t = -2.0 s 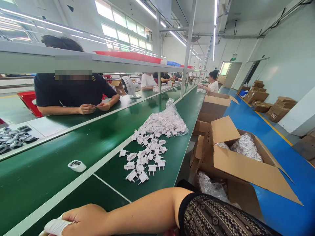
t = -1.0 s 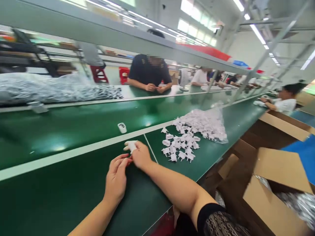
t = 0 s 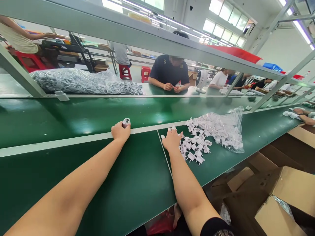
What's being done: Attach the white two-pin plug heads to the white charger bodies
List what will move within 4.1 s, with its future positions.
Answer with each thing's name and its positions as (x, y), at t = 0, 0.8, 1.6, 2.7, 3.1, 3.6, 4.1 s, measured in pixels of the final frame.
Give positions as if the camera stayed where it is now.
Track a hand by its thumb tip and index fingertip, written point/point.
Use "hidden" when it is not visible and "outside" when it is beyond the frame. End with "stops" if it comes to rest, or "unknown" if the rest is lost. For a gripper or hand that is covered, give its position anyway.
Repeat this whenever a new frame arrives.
white charger body: (126, 123) (126, 161) (125, 162) (123, 164) stops
white two-pin plug head: hidden (141, 146) (136, 150) (128, 160) (126, 161) (130, 161) (130, 161)
left hand: (130, 124)/(127, 123) (134, 167)/(134, 158) (131, 166)/(134, 160) stops
right hand: (164, 136)/(167, 130) (141, 147)/(138, 140) (135, 152)/(135, 145) (131, 160)/(123, 156) (130, 159)/(123, 160) (133, 159)/(126, 163) (131, 160)/(127, 161)

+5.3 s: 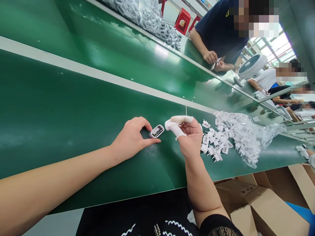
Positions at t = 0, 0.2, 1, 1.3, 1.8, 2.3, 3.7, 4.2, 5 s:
white charger body: (157, 132) (156, 132) (152, 132) (153, 132) (150, 132) (149, 132) (150, 133) (150, 136) (149, 136)
white two-pin plug head: (169, 125) (171, 120) (162, 127) (159, 127) (152, 130) (151, 131) (150, 141) (149, 149) (148, 149)
left hand: (160, 140)/(152, 129) (155, 140)/(162, 120) (159, 138)/(156, 131) (158, 137)/(155, 133) (157, 137)/(154, 135) (156, 137)/(153, 135) (151, 132)/(157, 125) (148, 138)/(158, 130) (143, 139)/(158, 133)
right hand: (170, 123)/(174, 120) (172, 123)/(175, 113) (164, 127)/(165, 126) (162, 128)/(163, 123) (156, 129)/(152, 126) (157, 130)/(152, 132) (154, 136)/(155, 121) (155, 139)/(159, 127) (157, 138)/(160, 127)

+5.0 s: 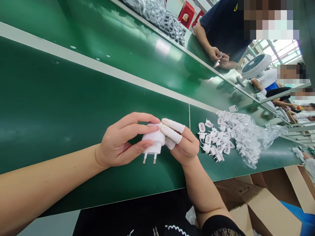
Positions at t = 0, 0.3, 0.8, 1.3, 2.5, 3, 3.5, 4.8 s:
white charger body: (154, 135) (154, 134) (161, 130) (161, 128) (160, 128) (155, 122) hidden hidden
white two-pin plug head: (152, 148) (152, 146) (161, 138) (160, 117) (170, 128) (161, 113) hidden outside
left hand: (148, 138)/(165, 132) (146, 137)/(165, 131) (149, 133)/(168, 127) (158, 135)/(167, 119) (160, 116)/(163, 129) (158, 123)/(149, 114) unknown
right hand: (161, 137)/(166, 125) (161, 136)/(166, 125) (166, 134)/(163, 120) (164, 133)/(165, 124) (163, 135)/(165, 120) (155, 130)/(158, 111) (194, 123)/(200, 117) (196, 107)/(195, 98)

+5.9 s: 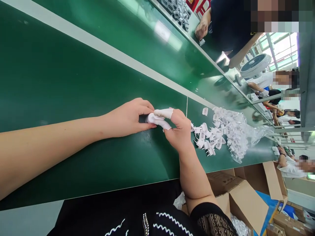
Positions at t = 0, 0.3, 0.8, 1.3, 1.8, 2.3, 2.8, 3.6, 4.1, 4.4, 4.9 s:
white charger body: (151, 119) (149, 120) (174, 131) hidden hidden hidden hidden hidden hidden hidden hidden
white two-pin plug head: (155, 117) (154, 117) (175, 125) hidden hidden hidden hidden hidden hidden hidden hidden
left hand: (157, 126)/(157, 122) (157, 126)/(156, 123) (157, 123)/(157, 119) (138, 42)/(130, 34) (123, 25)/outside (128, 92)/(124, 74) (178, 115)/(180, 109) (193, 16)/outside unknown
right hand: (160, 116)/(153, 114) (160, 115)/(155, 116) (157, 117)/(161, 100) (159, 112)/(159, 105) (158, 110)/(159, 102) (162, 108)/(158, 102) (166, 113)/(158, 112) (162, 109)/(158, 109) (161, 108)/(158, 109) (163, 112)/(158, 112) (164, 115)/(162, 115)

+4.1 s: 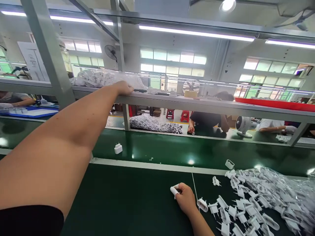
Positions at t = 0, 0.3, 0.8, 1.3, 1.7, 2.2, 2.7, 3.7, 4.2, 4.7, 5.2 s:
black smartphone: (136, 90) (133, 90) (129, 90) (136, 83) (113, 85) (140, 137) (140, 138) (130, 105) (137, 90) hidden hidden
white charger body: (230, 164) (230, 164) (230, 164) (230, 164) (230, 164) (230, 164) (230, 164) (230, 164) (230, 164) (230, 164) (177, 163)
right hand: (175, 191)/(173, 193) (178, 196)/(174, 196) (179, 198)/(176, 198) (178, 196)/(174, 197) (178, 193)/(173, 194) (175, 187)/(174, 192) (175, 188)/(174, 192) (176, 190)/(173, 191) (174, 188)/(172, 191) (175, 191)/(173, 191) (176, 190)/(174, 188)

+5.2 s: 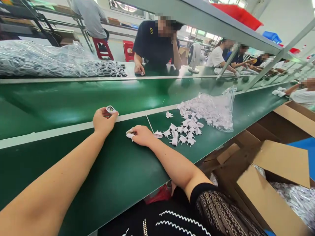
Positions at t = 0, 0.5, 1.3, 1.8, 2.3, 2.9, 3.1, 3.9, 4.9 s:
white charger body: (111, 110) (118, 155) (125, 149) (128, 151) (127, 151) (128, 151) (127, 150) (127, 150) (119, 151)
white two-pin plug head: (158, 134) (150, 138) (124, 138) (120, 148) (120, 149) (119, 149) (120, 149) (120, 149) (123, 142)
left hand: (117, 114)/(109, 109) (130, 150)/(128, 139) (130, 152)/(131, 147) (130, 152)/(132, 149) (129, 152)/(131, 148) (129, 152)/(131, 148) (129, 152)/(131, 148) (128, 151)/(131, 150) (130, 149)/(129, 141)
right hand: (130, 136)/(128, 135) (154, 139)/(149, 136) (125, 141)/(126, 134) (120, 147)/(122, 143) (123, 148)/(121, 148) (124, 146)/(122, 147) (124, 146)/(122, 147) (126, 144)/(122, 147) (125, 145)/(125, 131)

